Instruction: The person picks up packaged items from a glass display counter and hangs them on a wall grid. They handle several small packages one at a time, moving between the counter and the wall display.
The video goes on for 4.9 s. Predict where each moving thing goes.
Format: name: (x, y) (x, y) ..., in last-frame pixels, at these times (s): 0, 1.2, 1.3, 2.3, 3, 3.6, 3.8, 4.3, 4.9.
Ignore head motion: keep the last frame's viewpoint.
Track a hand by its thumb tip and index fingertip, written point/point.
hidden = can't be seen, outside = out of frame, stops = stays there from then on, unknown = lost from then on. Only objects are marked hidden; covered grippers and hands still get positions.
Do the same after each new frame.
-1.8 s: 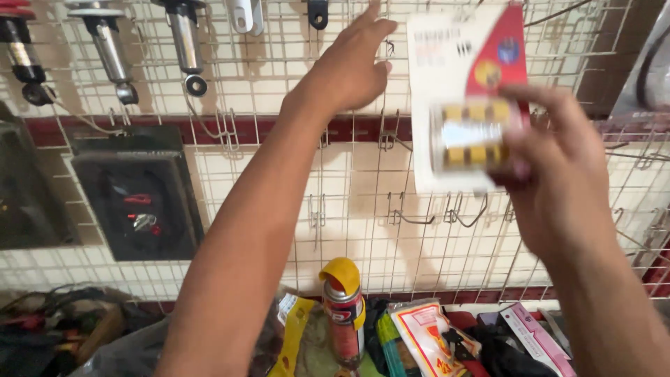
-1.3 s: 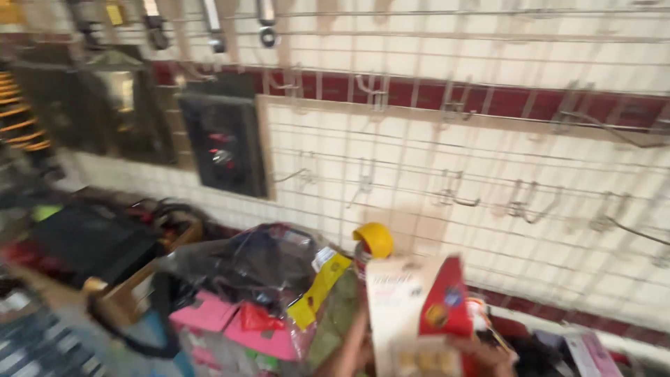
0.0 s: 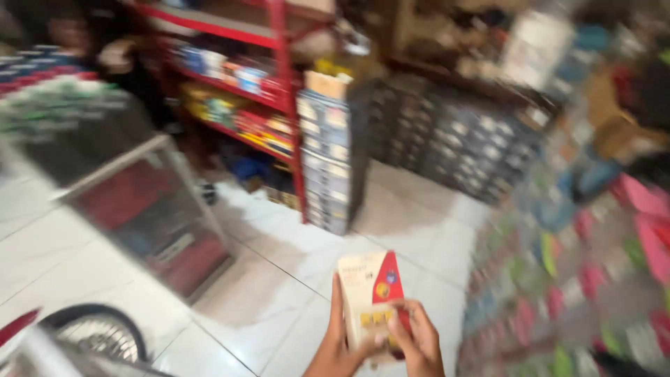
red and white pack of yellow rollers: (372, 304) outside outside hidden hidden hidden hidden hidden hidden
left hand: (378, 335)/(340, 279) outside outside unknown
right hand: (394, 326)/(390, 310) outside outside unknown

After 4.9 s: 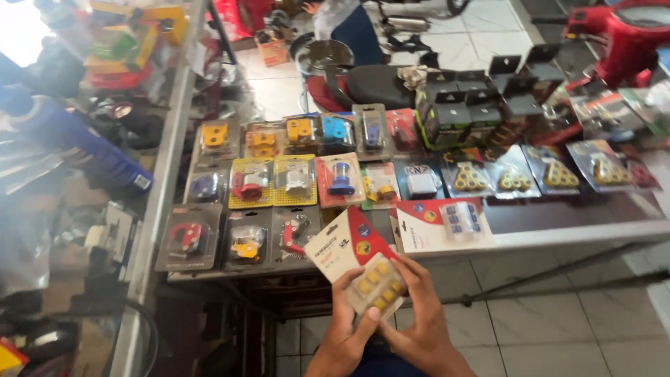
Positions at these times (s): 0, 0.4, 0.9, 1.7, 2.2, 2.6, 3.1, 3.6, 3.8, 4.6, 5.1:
red and white pack of yellow rollers: (359, 265) (429, 268) (450, 223) (453, 221) (455, 221) (458, 219) (460, 217) (467, 217) stops
grey blister pack with yellow hook: (216, 137) (216, 137) (216, 137) (216, 137) (216, 137) (216, 137) (216, 137) (216, 137) (216, 137) (236, 131) (239, 127)
left hand: (374, 311)/(360, 272) (383, 281)/(364, 240) (418, 238)/(408, 222) (414, 236)/(396, 219) (420, 237)/(404, 218) (424, 233)/(408, 213) (414, 241)/(394, 225) (388, 279)/(383, 276) (384, 279)/(380, 273) (244, 113)/(229, 116) (250, 122)/(237, 130)
right hand: (371, 314)/(394, 260) (454, 305)/(462, 255) (485, 238)/(477, 195) (482, 235)/(482, 190) (482, 239)/(486, 196) (485, 235)/(489, 196) (483, 234)/(488, 193) (503, 224)/(511, 187) (515, 206)/(520, 179) (261, 135)/(265, 120) (229, 136)/(251, 120)

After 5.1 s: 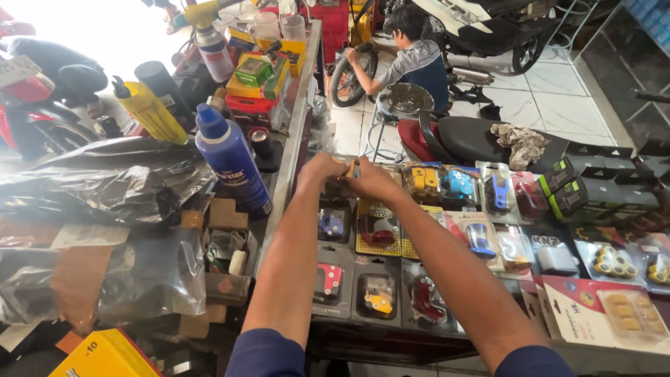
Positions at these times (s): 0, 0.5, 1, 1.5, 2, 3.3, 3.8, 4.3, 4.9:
grey blister pack with yellow hook: (347, 170) (397, 127) (657, 244) outside hidden hidden hidden hidden hidden
left hand: (354, 165)/(334, 168) (398, 121)/(387, 114) outside/(654, 196) outside unknown
right hand: (335, 177)/(353, 162) (392, 159)/(421, 122) (636, 304)/outside outside unknown

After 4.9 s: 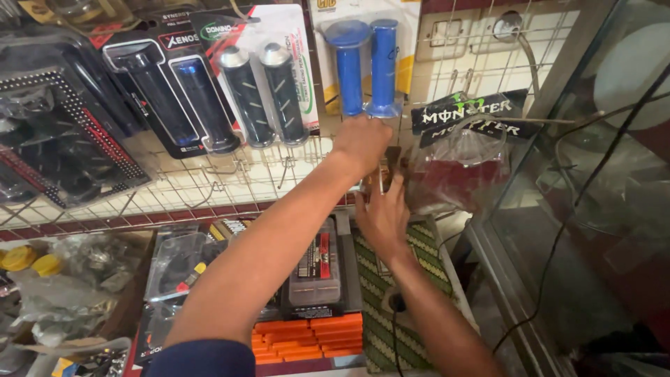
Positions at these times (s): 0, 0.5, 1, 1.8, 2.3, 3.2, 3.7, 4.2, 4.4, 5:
left hand: (371, 150)/(376, 145) (376, 156)/(381, 150) (371, 197)/(377, 183) outside outside unknown
right hand: (359, 197)/(377, 166) (369, 188)/(382, 159) (366, 192)/(385, 168) (283, 328)/(283, 305) outside unknown

